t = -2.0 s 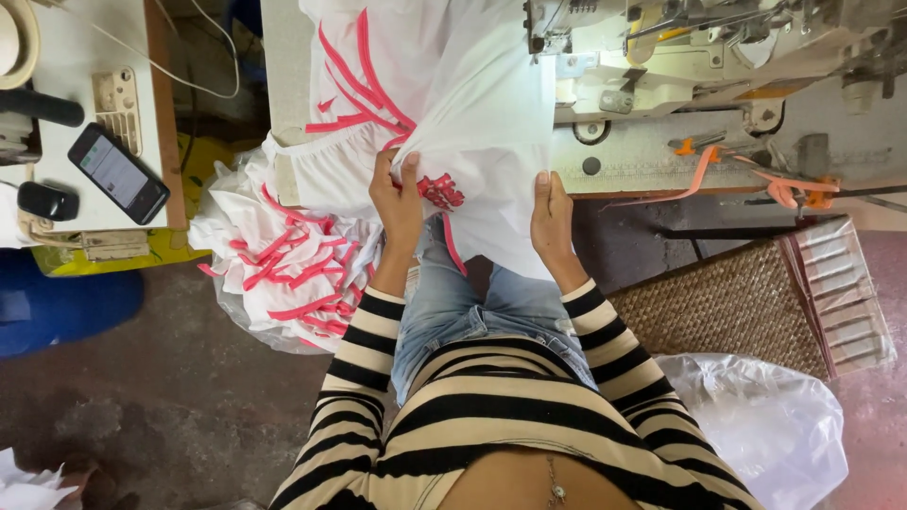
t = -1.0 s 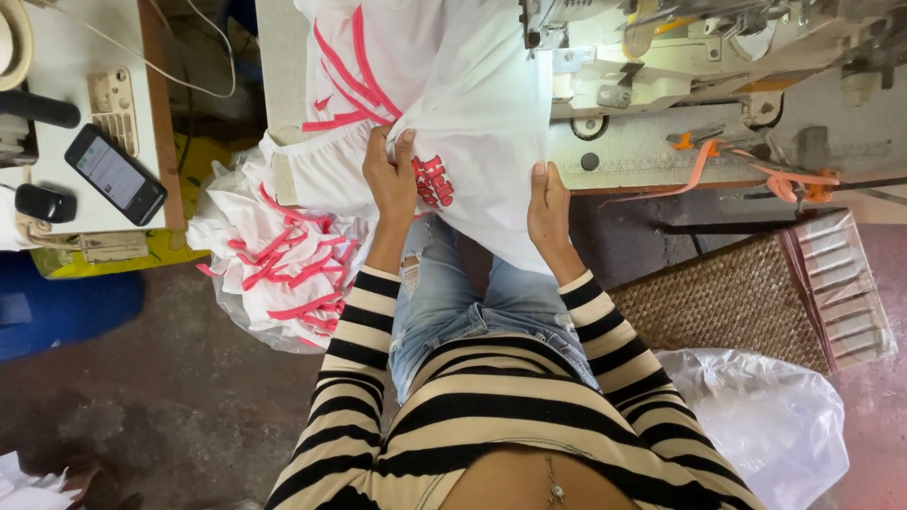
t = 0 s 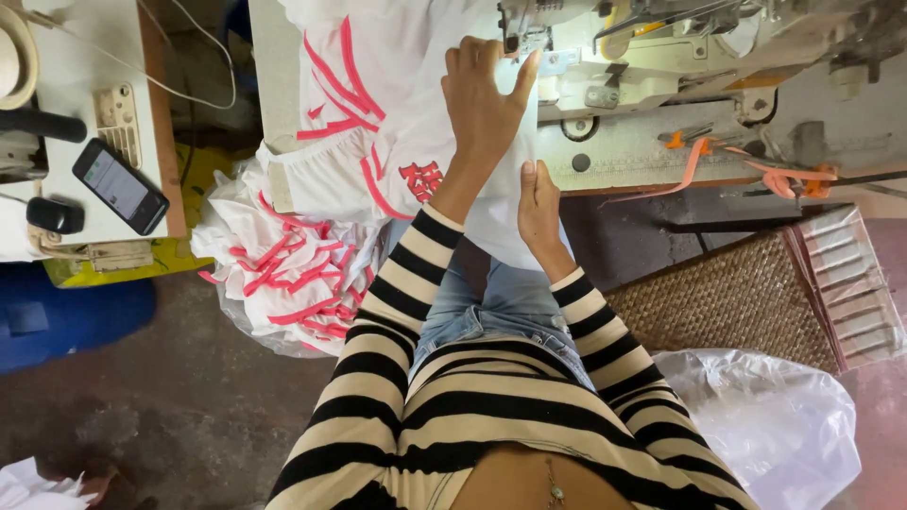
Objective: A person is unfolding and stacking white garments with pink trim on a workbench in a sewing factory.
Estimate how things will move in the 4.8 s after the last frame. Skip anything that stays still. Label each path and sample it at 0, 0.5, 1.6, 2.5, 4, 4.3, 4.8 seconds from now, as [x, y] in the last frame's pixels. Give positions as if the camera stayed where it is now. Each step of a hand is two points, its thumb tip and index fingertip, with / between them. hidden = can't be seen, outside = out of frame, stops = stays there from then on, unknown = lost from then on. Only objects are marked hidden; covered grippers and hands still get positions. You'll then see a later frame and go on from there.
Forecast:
white Hello Kitty garment with pink trim: [461, 149] [481, 156] [473, 142] [471, 135] [451, 137] [458, 114] [478, 124]
left hand: [531, 60]/[508, 62] [493, 56]/[499, 59] [407, 158]/[398, 160] [397, 131]/[396, 126] [553, 88]/[538, 59] [506, 124]/[514, 117] [497, 199]/[505, 202]
right hand: [529, 165]/[531, 192] [530, 164]/[533, 192] [528, 167]/[524, 180] [527, 172]/[531, 174] [527, 162]/[527, 187] [542, 159]/[538, 175] [657, 33]/[661, 17]

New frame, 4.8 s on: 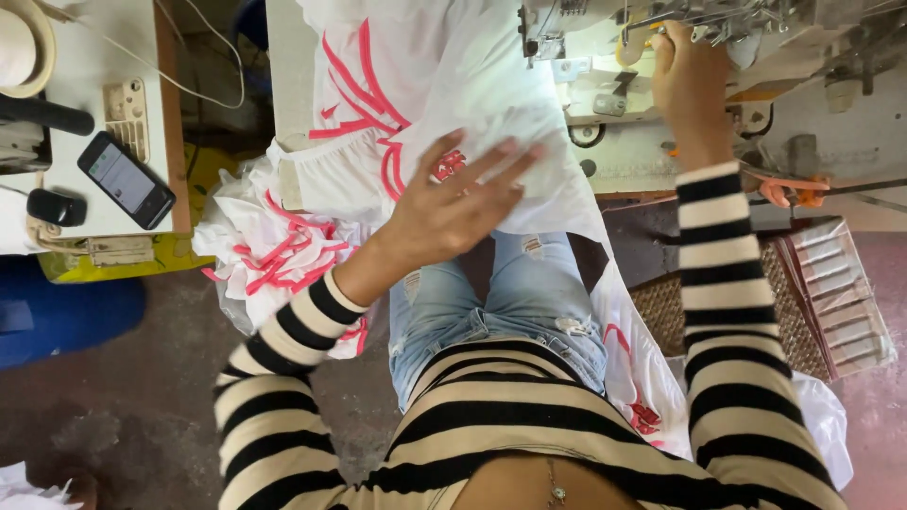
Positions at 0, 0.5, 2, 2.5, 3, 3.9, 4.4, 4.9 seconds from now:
metal tweezers on orange ribbon: hidden hidden hidden hidden [692, 222] [509, 145] [514, 142] [579, 92]
left hand: [516, 186]/[523, 189] [548, 188]/[581, 176] [527, 205]/[533, 211] [537, 190]/[533, 197] [536, 136]/[528, 148] [483, 132]/[461, 121] [491, 127]/[472, 111] [491, 57]/[498, 46]
right hand: [661, 41]/[665, 27] [672, 79]/[663, 81] [719, 101]/[709, 96] [638, 185]/[630, 178] [683, 220]/[680, 216] [514, 163]/[519, 147] [517, 155]/[523, 144] [576, 84]/[582, 85]

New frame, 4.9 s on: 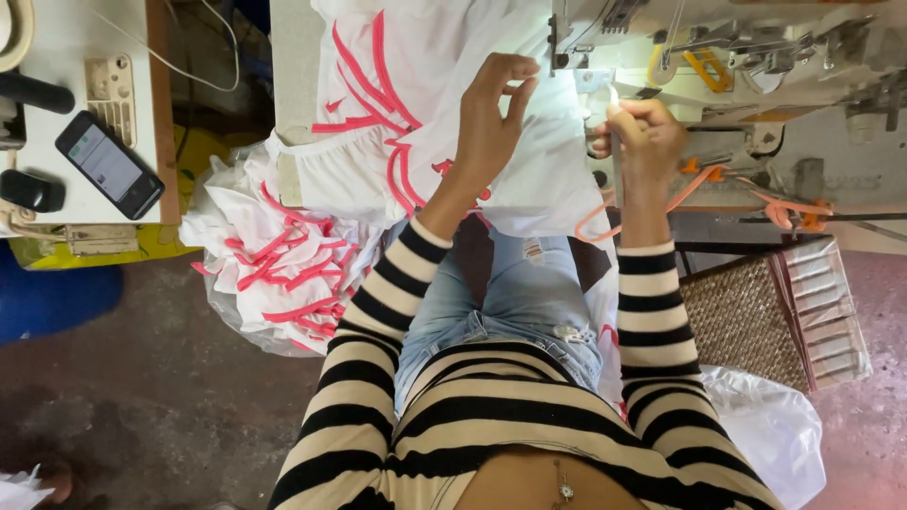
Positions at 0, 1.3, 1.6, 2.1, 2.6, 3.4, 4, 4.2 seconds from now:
white Hello Kitty garment with pink trim: [517, 149] [517, 149] [517, 149] [517, 149] [517, 149] [517, 149] [518, 140] [501, 164]
metal tweezers on orange ribbon: [615, 120] [578, 91] [578, 92] [580, 88] [580, 89] [650, 151] [667, 173] [667, 173]
left hand: [529, 79]/[538, 69] [535, 58]/[545, 61] [535, 57]/[539, 64] [539, 51]/[548, 55] [538, 49]/[548, 52] [513, 50]/[503, 35] [420, 174]/[417, 175] [410, 180]/[410, 185]
right hand: [609, 109]/[616, 110] [576, 93]/[576, 98] [576, 91]/[577, 98] [577, 85]/[577, 92] [576, 94]/[579, 97] [654, 160]/[648, 143] [606, 150]/[581, 156] [575, 219]/[561, 210]

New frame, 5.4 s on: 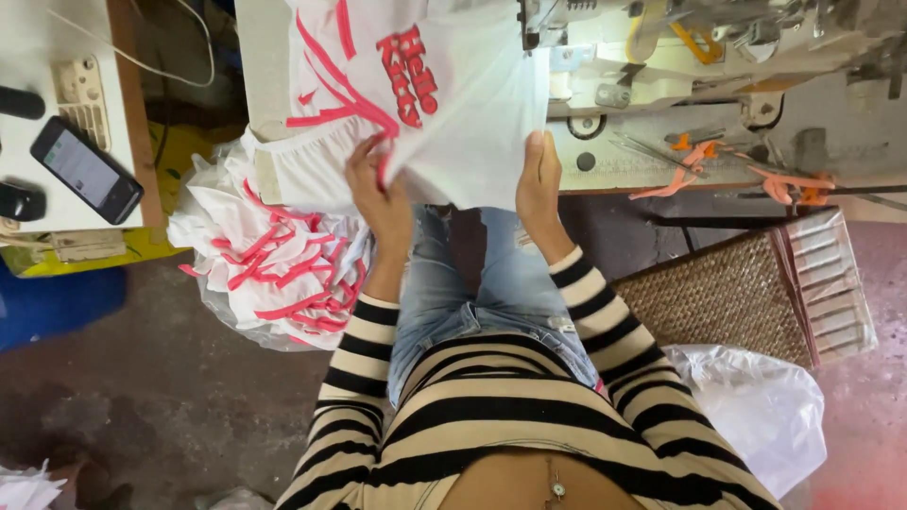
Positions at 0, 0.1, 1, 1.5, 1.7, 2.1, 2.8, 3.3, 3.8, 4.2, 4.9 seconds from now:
white Hello Kitty garment with pink trim: [461, 106] [466, 111] [437, 58] [432, 47] [442, 66] [442, 66] [442, 66] hidden hidden hidden hidden
white Hello Kitty garment with pink trim: hidden hidden [579, 266] [586, 273] [531, 321] [492, 207] [495, 206] [491, 161] [489, 135] [484, 155] [482, 132]
left hand: [403, 165]/[386, 162] [375, 151]/[379, 149] [349, 31]/[354, 21] [398, 114]/[345, 63] [567, 182]/[582, 148] [458, 117]/[417, 120] [465, 99]/[446, 108] [458, 16]/[431, 32] unknown
right hand: [537, 139]/[523, 151] [538, 172]/[528, 177] [531, 176]/[524, 203] [595, 280]/[607, 295] [585, 347]/[575, 318] [550, 165]/[549, 158] [546, 213]/[545, 239] [540, 183]/[540, 210] [552, 137]/[533, 151] [554, 142]/[533, 154] [547, 183]/[545, 209]

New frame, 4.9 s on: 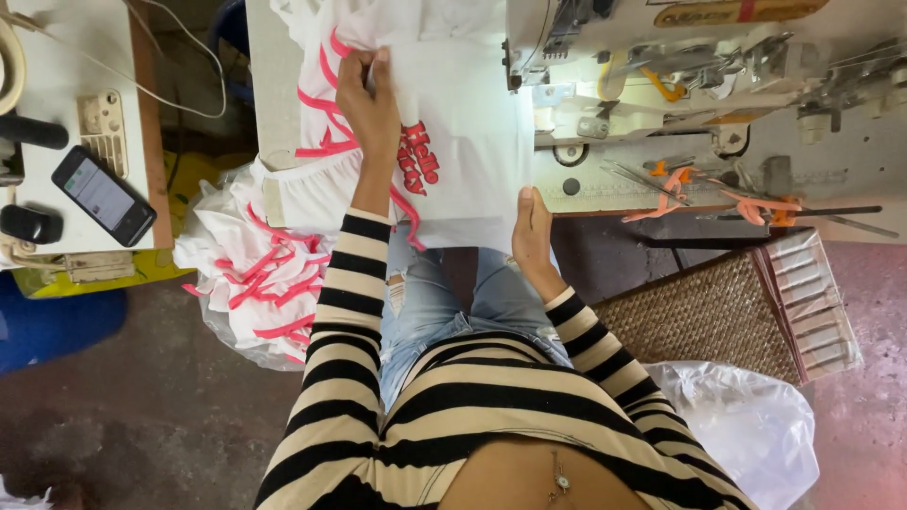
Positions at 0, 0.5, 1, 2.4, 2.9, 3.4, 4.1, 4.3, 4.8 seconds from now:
white Hello Kitty garment with pink trim: [461, 142] [469, 122] [467, 140] [447, 73] stops
white Hello Kitty garment with pink trim: hidden hidden [610, 296] [610, 296] [594, 200] [535, 244] [490, 210] [477, 208] [486, 207]
left hand: [380, 50]/[382, 69] [468, 168]/[411, 139] [386, 137]/[385, 139] [516, 188]/[523, 200] [437, 157]/[458, 166] [521, 220]/[501, 195] [446, 132]/[436, 138] [442, 116]/[440, 109] [454, 136]/[444, 134]
right hand: [527, 191]/[527, 216] [525, 142]/[511, 161] [536, 224]/[521, 253] [530, 226]/[529, 222] [544, 250]/[538, 238] [556, 314]/[554, 308] [540, 173]/[536, 174] [540, 189]/[530, 193] [531, 236]/[521, 245]

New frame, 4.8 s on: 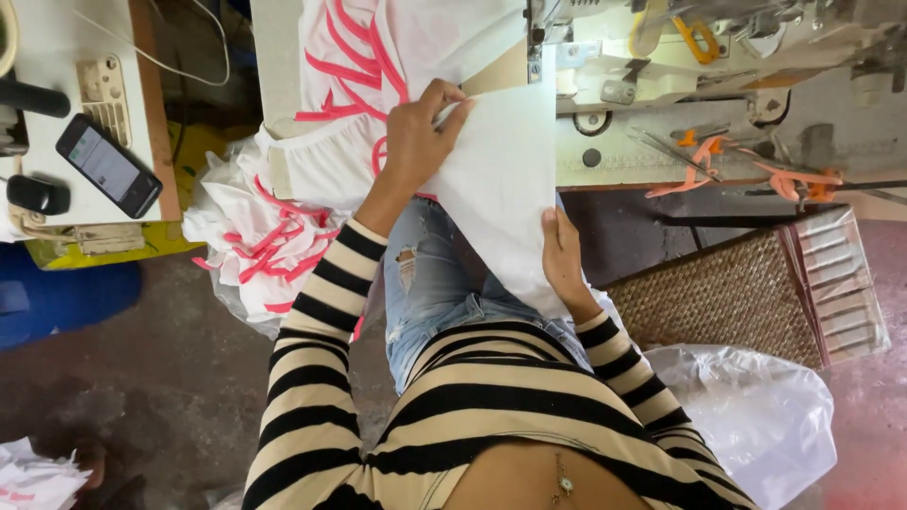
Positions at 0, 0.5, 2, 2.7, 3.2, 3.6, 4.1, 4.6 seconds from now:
white Hello Kitty garment with pink trim: [503, 177] [492, 142] [478, 114] [483, 88] [488, 114] [483, 66] [442, 18] [401, 50]
white garment with pink trim: hidden hidden hidden hidden [598, 280] [592, 263] [552, 191] [642, 219]
left hand: [469, 101]/[458, 99] [466, 25]/[447, 30] [408, 52]/[402, 70] [438, 44]/outside [404, 125]/[400, 112] [398, 55]/[390, 58] [410, 9]/outside [382, 60]/[356, 40]
right hand: [549, 211]/[537, 220] [546, 167]/[547, 193] [545, 140]/[541, 169] [546, 111]/[540, 140] [549, 197]/[528, 218] [548, 185]/[533, 210] [565, 156]/[543, 150] [663, 211]/[666, 208]

